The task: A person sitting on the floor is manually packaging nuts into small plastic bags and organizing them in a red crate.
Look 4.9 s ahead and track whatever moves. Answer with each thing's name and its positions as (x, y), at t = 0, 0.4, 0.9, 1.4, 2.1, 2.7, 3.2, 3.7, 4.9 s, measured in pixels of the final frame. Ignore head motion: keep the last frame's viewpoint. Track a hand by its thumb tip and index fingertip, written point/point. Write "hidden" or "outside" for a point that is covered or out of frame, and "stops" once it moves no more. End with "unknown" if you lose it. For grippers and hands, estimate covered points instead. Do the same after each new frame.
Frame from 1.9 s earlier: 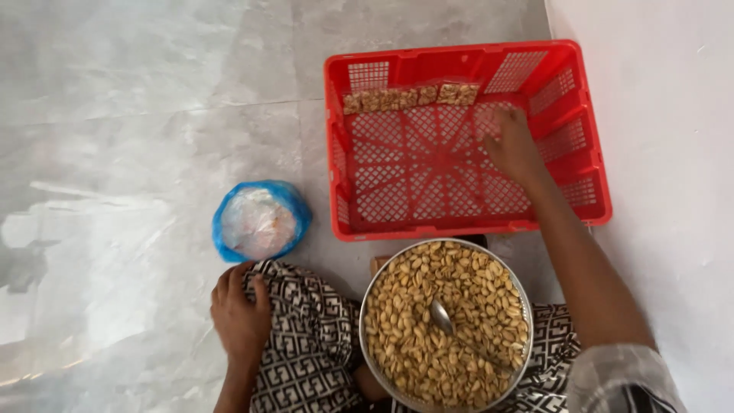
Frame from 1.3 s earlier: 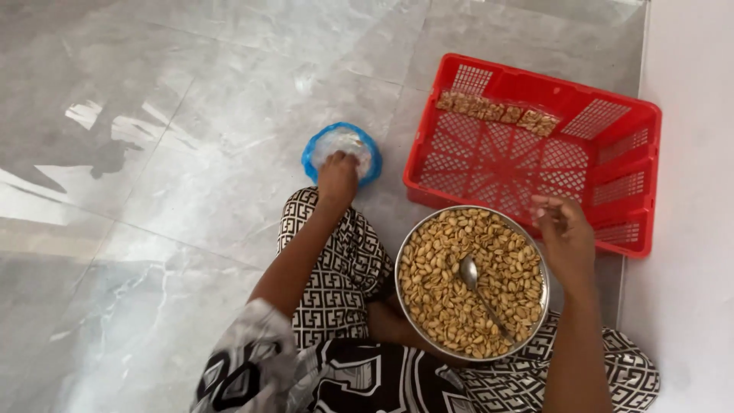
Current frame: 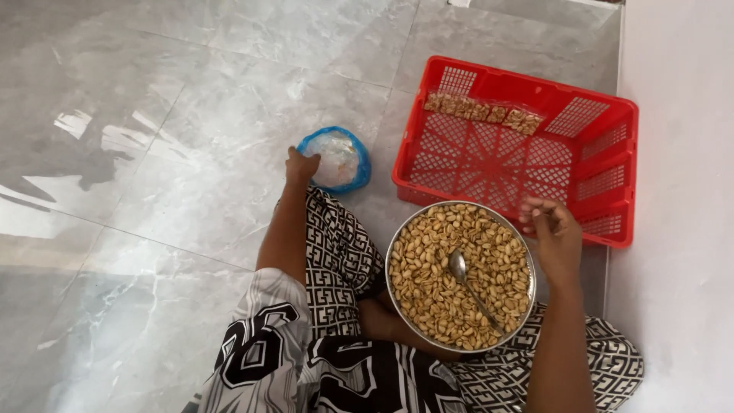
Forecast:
blue plastic bag of empty pouches: (334, 159) (364, 176) stops
bunch of clear plastic pouches: hidden hidden hidden (370, 186) (383, 181) (380, 202) (373, 179) hidden hidden
small clear plastic pouch: hidden hidden hidden hidden hidden (389, 199) (450, 228) (493, 267) (488, 269)
left hand: (319, 154)/(292, 148) (343, 169)/(324, 187) (368, 196)/(372, 190) (362, 179)/(363, 178) (369, 187)/(370, 185) (372, 206)/(374, 203) (359, 182)/(359, 174) (479, 260)/(477, 257) (473, 270)/(477, 267)
right hand: (536, 211)/(530, 200) (533, 211)/(527, 202) (534, 215)/(528, 204) (534, 213)/(527, 204) (439, 207)/(428, 198) (399, 216)/(396, 206) (469, 237)/(473, 234) (513, 269)/(507, 267) (475, 278)/(479, 284)

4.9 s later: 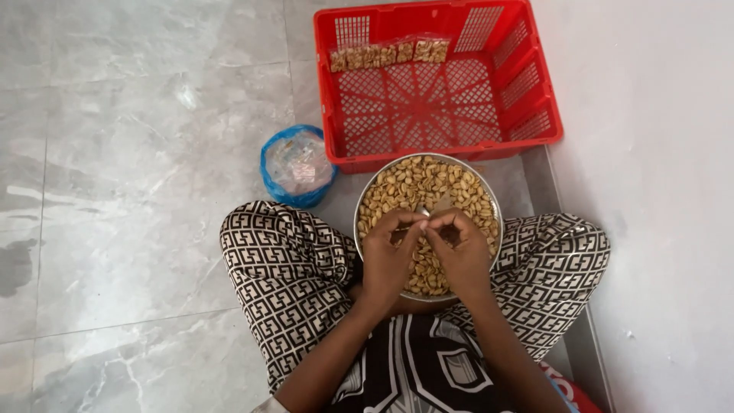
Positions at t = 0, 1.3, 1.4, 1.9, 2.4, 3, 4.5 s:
small clear plastic pouch: (434, 213) (412, 227) (410, 227) (431, 216) (431, 175) (245, 182) (424, 216)
left hand: (420, 221)/(423, 216) (407, 214)/(395, 191) (402, 213)/(390, 189) (279, 209)/(279, 198) (260, 391)/(231, 394) (276, 395)/(246, 393) (433, 223)/(428, 193)
right hand: (426, 226)/(431, 230) (429, 229)/(423, 227) (430, 231)/(425, 235) (453, 220)/(451, 225) (449, 184)/(450, 178) (273, 184)/(270, 177) (429, 220)/(419, 211)

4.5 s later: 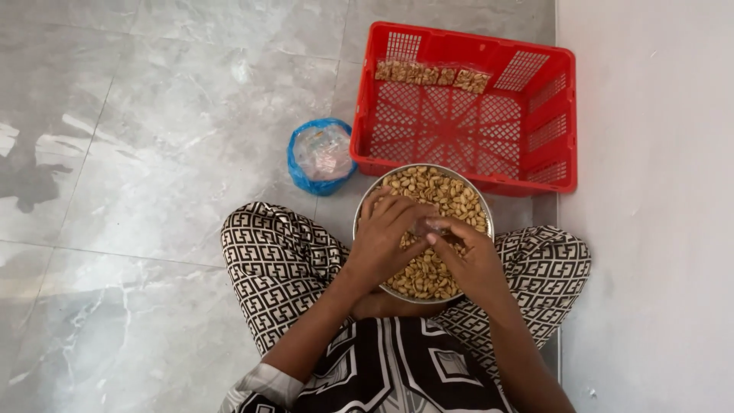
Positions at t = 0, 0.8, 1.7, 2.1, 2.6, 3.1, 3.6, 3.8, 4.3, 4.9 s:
small clear plastic pouch: (427, 228) (412, 221) (421, 230) (418, 224) (399, 209) (394, 222) (392, 229) (385, 226) (384, 225) (398, 223)
metal spoon: hidden hidden hidden hidden (430, 255) (432, 236) (453, 221) (439, 195) (446, 216) (461, 218)
left hand: (433, 238)/(436, 208) (417, 234)/(411, 202) (419, 239)/(425, 213) (424, 229)/(424, 206) (410, 219)/(400, 192) (406, 231)/(394, 203) (404, 237)/(391, 211) (396, 234)/(381, 208) (396, 235)/(383, 212) (408, 234)/(401, 208)
right hand: (430, 233)/(423, 223) (417, 232)/(405, 225) (424, 243)/(412, 245) (427, 238)/(414, 226) (446, 267)/(450, 262) (452, 240)/(445, 233) (488, 220)/(469, 213) (470, 210)/(457, 194) (477, 213)/(458, 211) (505, 226)/(486, 219)

